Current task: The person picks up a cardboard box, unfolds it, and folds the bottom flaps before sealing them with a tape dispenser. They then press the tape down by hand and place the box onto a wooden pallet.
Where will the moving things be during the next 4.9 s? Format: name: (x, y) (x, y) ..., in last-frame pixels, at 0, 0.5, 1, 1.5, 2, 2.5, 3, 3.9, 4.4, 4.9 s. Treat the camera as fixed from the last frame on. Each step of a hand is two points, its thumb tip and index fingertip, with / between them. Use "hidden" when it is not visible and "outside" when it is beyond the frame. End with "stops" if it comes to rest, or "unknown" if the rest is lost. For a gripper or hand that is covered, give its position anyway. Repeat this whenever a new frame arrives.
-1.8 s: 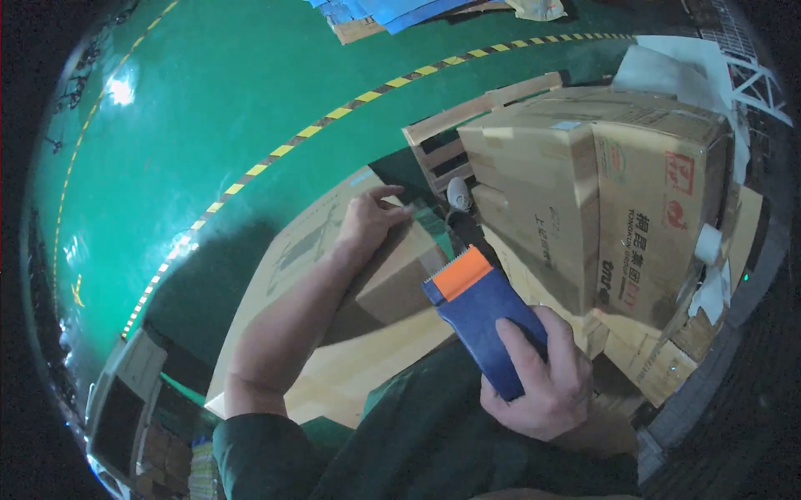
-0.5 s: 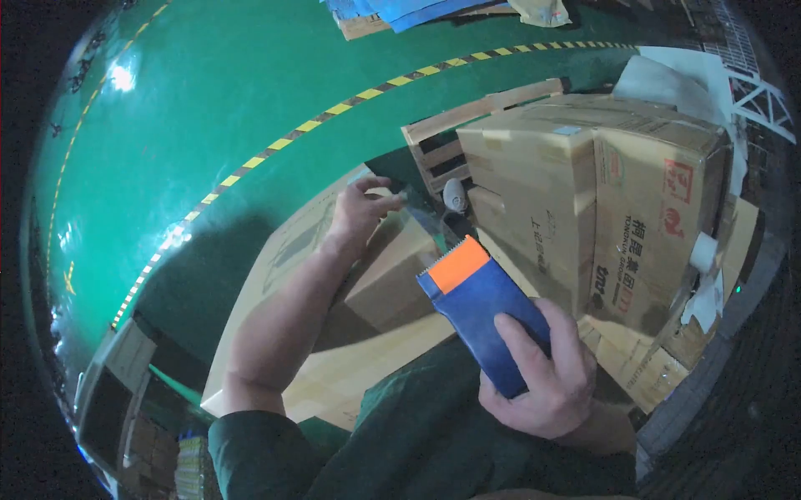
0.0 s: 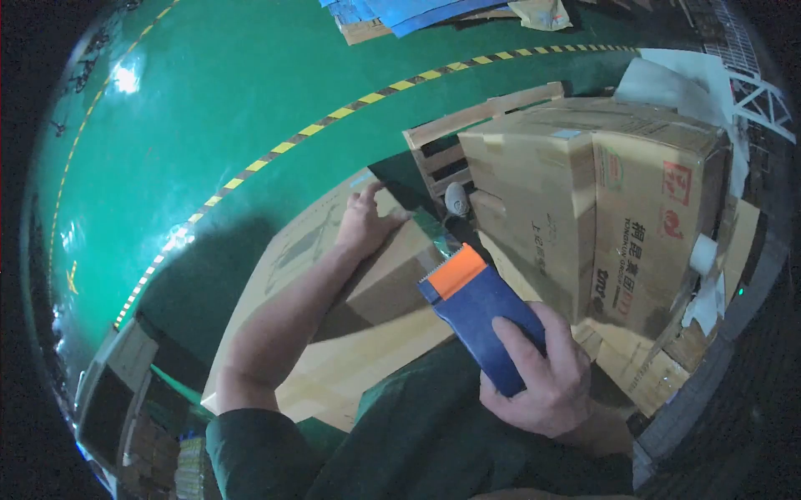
brown cardboard box: (340, 312) (331, 322) (334, 345) (353, 368) (401, 374) (419, 369) (431, 361) (416, 343) (428, 348) (435, 343)
blue and orange tape dispenser: (484, 316) (468, 302) (483, 323) (512, 362) (523, 375) (518, 364) (517, 360) (520, 364) (502, 329) (511, 328)
left hand: (402, 212)/(386, 188) (421, 257)/(395, 231) (442, 350)/(440, 304) (440, 347)/(447, 306) (447, 339)/(458, 309) (451, 339)/(463, 315) (479, 324)/(466, 290) (451, 298)/(437, 259) (459, 308)/(451, 276) (458, 309)/(457, 279)
right hand: (496, 368)/(499, 325) (474, 347)/(479, 305) (486, 350)/(488, 311) (499, 378)/(518, 355) (506, 386)/(523, 371) (500, 376)/(517, 360) (497, 373)/(513, 355) (496, 374)/(516, 364) (483, 337)/(493, 320) (494, 337)/(497, 323)

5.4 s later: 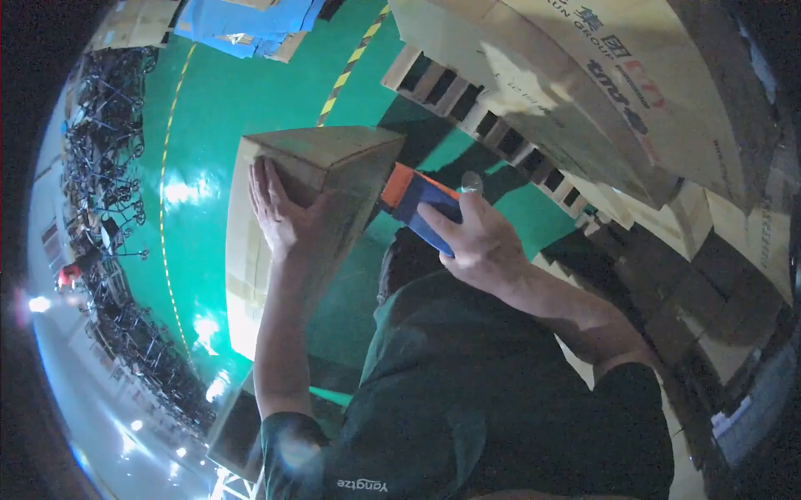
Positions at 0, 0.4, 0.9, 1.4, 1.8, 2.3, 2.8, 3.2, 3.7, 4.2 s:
brown cardboard box: (304, 227) (309, 229) (307, 227) (307, 229) (302, 229) (301, 227) (286, 245) (272, 239) (253, 208) (255, 167)
blue and orange tape dispenser: (423, 206) (393, 181) (384, 175) (378, 174) (353, 161) (516, 154) (746, 75) stops
left hand: (328, 190)/(263, 159) (331, 192)/(268, 162) (330, 190)/(268, 162) (332, 189)/(270, 162) (325, 184)/(262, 159) (311, 172)/(251, 157) (314, 172)/(253, 154) (315, 177)/(259, 152) (300, 172)/(242, 153) (289, 161)/(233, 144)
right hand: (449, 238)/(427, 205) (416, 211)/(396, 179) (406, 212)/(387, 176) (403, 206)/(384, 177) (373, 186)/(364, 168) (534, 179)/(529, 129) unknown

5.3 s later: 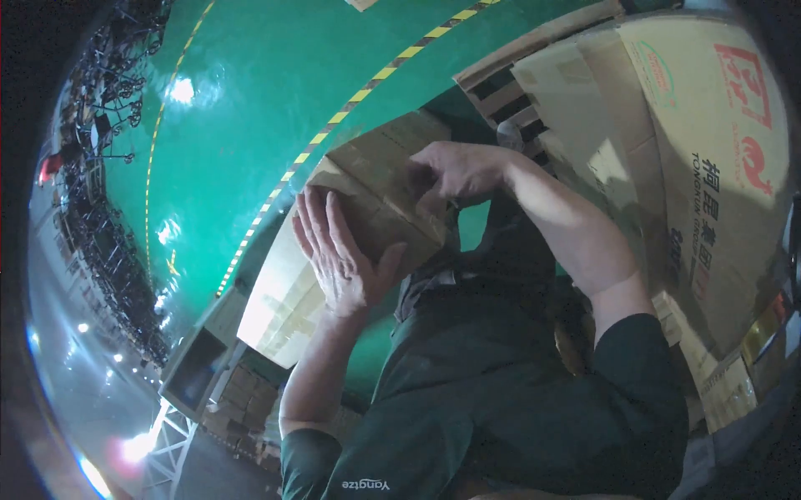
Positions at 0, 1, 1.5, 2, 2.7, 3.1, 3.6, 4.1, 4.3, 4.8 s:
brown cardboard box: (347, 231) (343, 226) (340, 227) (328, 232) (344, 229) (346, 223) (342, 224) (340, 217) (343, 210) (372, 221)
left hand: (400, 240)/(333, 193) (406, 239)/(393, 212) (409, 242)/(373, 211) (407, 237)/(371, 209) (408, 236)/(375, 205) stops
right hand: (412, 215)/(406, 198) (400, 213)/(401, 204) (385, 174)/(380, 158) (372, 199)/(362, 142) (345, 166)/(340, 137) (377, 189)/(356, 135) (357, 104)/(347, 75) (373, 139)/(354, 136) (301, 128)/(298, 124) (462, 227)/(460, 210)

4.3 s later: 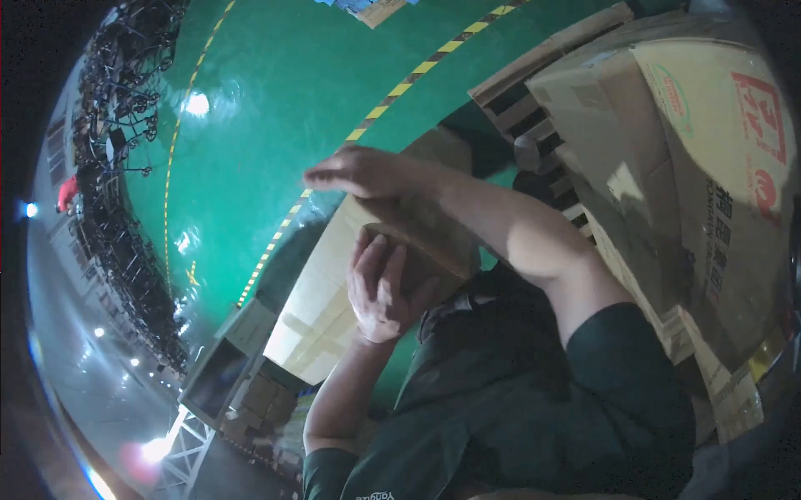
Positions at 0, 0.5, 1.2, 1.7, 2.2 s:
brown cardboard box: (369, 254) (397, 264) (391, 278) (385, 254) (363, 284)
left hand: (432, 274)/(400, 247) (427, 276)/(402, 253) (431, 276)/(406, 255) (430, 270)/(406, 250) (283, 314)/(254, 311)
right hand: (323, 169)/(319, 161) (482, 259)/(480, 242) (446, 285)/(450, 218) (431, 170)/(430, 158) (460, 184)/(462, 171)

